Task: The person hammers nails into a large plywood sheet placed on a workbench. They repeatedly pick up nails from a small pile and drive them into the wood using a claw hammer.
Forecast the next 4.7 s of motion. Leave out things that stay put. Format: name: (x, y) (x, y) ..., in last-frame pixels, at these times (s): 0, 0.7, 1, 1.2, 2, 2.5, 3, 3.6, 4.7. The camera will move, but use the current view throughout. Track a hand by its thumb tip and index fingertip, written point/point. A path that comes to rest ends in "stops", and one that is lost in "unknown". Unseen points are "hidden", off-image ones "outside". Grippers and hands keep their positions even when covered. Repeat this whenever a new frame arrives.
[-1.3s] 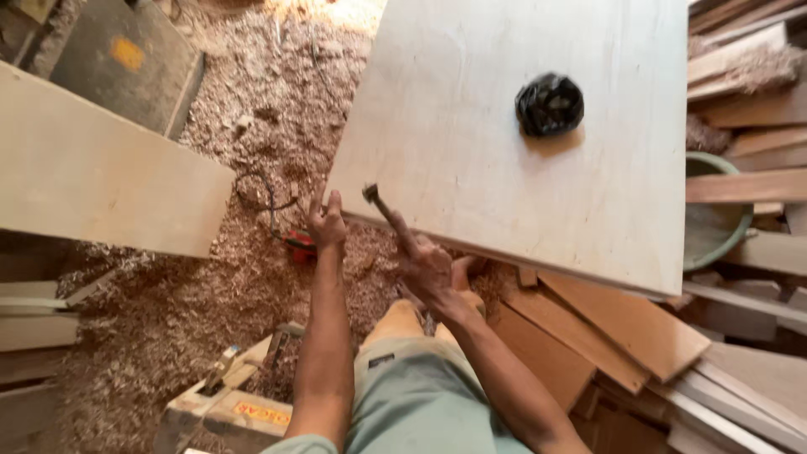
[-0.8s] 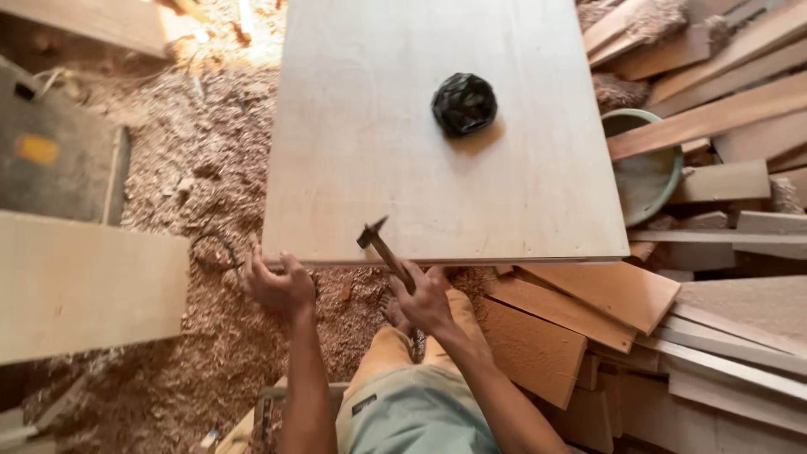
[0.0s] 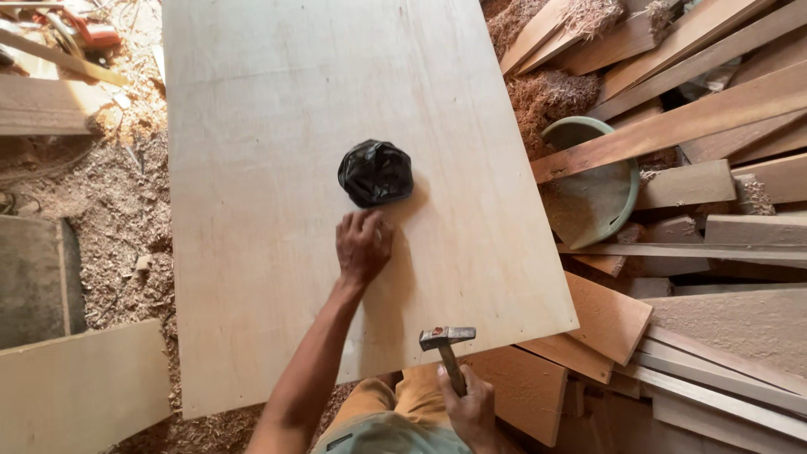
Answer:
claw hammer with wooden handle: (449, 358) (409, 293) (374, 296) (346, 299) (342, 268) (355, 303) (347, 318) (359, 292) (421, 285)
left hand: (387, 226)/(384, 214) (318, 230)/(303, 192) (296, 227)/(282, 187) (282, 236)/(272, 194) (263, 259)/(263, 217) (256, 235)/(280, 200) (288, 205)/(314, 183) (283, 164)/(303, 133) (277, 148)/(287, 136)
right hand: (443, 371)/(451, 386) (390, 308)/(402, 329) (344, 313)/(352, 330) (312, 313)/(325, 330) (324, 294)/(339, 301) (316, 313)/(331, 331) (314, 323)/(316, 342) (327, 290)/(330, 315) (423, 218)/(436, 213)

